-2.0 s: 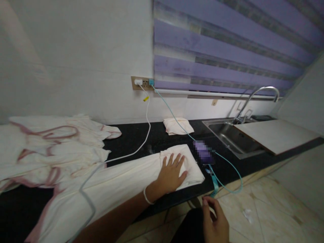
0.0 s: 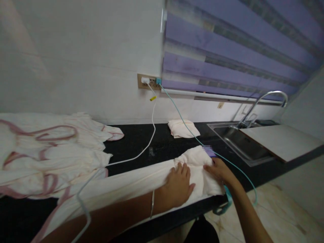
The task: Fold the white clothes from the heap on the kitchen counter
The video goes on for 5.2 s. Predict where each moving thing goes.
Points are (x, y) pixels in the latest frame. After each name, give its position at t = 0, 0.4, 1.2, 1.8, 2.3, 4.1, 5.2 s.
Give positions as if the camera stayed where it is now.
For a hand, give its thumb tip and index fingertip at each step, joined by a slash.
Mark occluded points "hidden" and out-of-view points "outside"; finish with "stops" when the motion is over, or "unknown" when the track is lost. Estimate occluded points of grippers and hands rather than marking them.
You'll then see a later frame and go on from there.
white garment with pink trim: (152, 186) (155, 185) (155, 193) (148, 188) (148, 193) (154, 182) (171, 180)
left hand: (195, 185)/(190, 170) (182, 192)/(189, 177) (171, 158)/(178, 164) (163, 144)/(165, 147) (172, 168)/(176, 164) unknown
right hand: (206, 167)/(204, 164) (215, 164)/(216, 161) (168, 181)/(169, 172) (143, 196)/(150, 186) (164, 181)/(166, 168) (165, 183)/(161, 172) (191, 166)/(187, 167)

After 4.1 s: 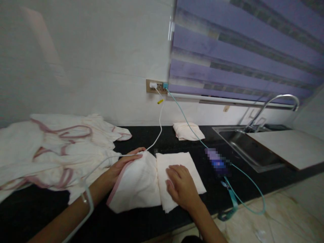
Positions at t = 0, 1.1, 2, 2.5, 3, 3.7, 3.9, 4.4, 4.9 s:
white garment with pink trim: (158, 181) (175, 180) (175, 179) (174, 179) (174, 179) (175, 178) (176, 179) (178, 180) (178, 178)
right hand: (168, 183)/(165, 172) (194, 167)/(190, 168) (191, 171)/(187, 166) (193, 174)/(188, 170) (193, 173)/(189, 168) (193, 169)/(190, 166) (184, 175)/(183, 166) (157, 218)/(170, 173) (166, 203)/(174, 173)

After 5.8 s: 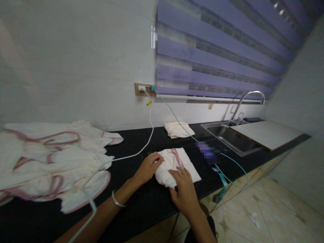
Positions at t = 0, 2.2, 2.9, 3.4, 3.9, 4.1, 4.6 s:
white garment with pink trim: (175, 167) (164, 194) (167, 187) (163, 193) (166, 188) stops
left hand: (164, 159)/(164, 163) (159, 152)/(168, 159) (163, 175)/(169, 165) (163, 179)/(164, 168) (163, 172)/(167, 163) (159, 164)/(163, 154) (153, 165)/(148, 166)
right hand: (173, 187)/(168, 172) (174, 179)/(169, 174) (179, 173)/(176, 171) (174, 178)/(170, 178) (177, 176)/(175, 176) stops

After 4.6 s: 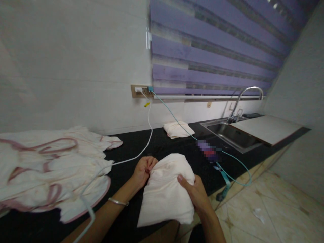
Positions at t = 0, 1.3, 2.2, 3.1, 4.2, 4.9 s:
white garment with pink trim: (168, 190) (167, 190) (167, 171) (165, 134) (181, 123) (180, 124)
left hand: (153, 167)/(148, 169) (152, 154)/(154, 149) (147, 147)/(160, 152) (146, 152)/(146, 147) (156, 152)/(158, 154) (155, 153)/(157, 156)
right hand: (179, 176)/(178, 177) (179, 176)/(177, 176) (173, 162)/(171, 154) (167, 129)/(166, 128) (185, 120)/(187, 119) (185, 124)/(192, 121)

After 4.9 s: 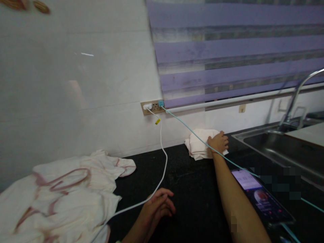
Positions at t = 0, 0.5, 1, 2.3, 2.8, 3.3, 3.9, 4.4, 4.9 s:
left hand: (168, 195)/(172, 197) (169, 195)/(173, 198) (169, 195)/(173, 199) (167, 198)/(175, 199) (164, 197)/(171, 196) (166, 193)/(169, 177) (167, 200)/(155, 209) (170, 205)/(157, 214) (169, 204)/(170, 207)
right hand: (211, 138)/(221, 134) (211, 137)/(213, 131) (193, 142)/(197, 138) (187, 155)/(187, 148) (174, 187)/(173, 187) (181, 188)/(186, 197) (177, 186)/(184, 199) (185, 180)/(180, 187) (186, 191)/(180, 193)

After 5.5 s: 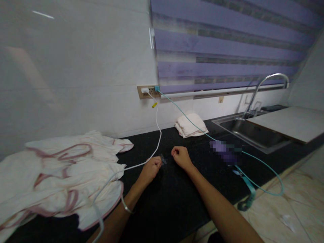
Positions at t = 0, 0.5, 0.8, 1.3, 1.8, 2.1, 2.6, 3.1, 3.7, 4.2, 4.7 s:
left hand: (159, 168)/(156, 171) (158, 166)/(160, 168) (160, 165)/(161, 166) (149, 152)/(149, 150) (111, 154)/(113, 152) (101, 159)/(113, 152) (112, 151)/(117, 155) (121, 144)/(128, 155) (144, 149)/(141, 146) (154, 156)/(150, 157) unknown
right hand: (176, 155)/(171, 157) (174, 148)/(173, 155) (170, 151)/(173, 160) (170, 151)/(177, 159) (169, 151)/(177, 158) (168, 152)/(177, 159) (170, 149)/(177, 159) (169, 150)/(177, 159) (168, 154)/(175, 161) stops

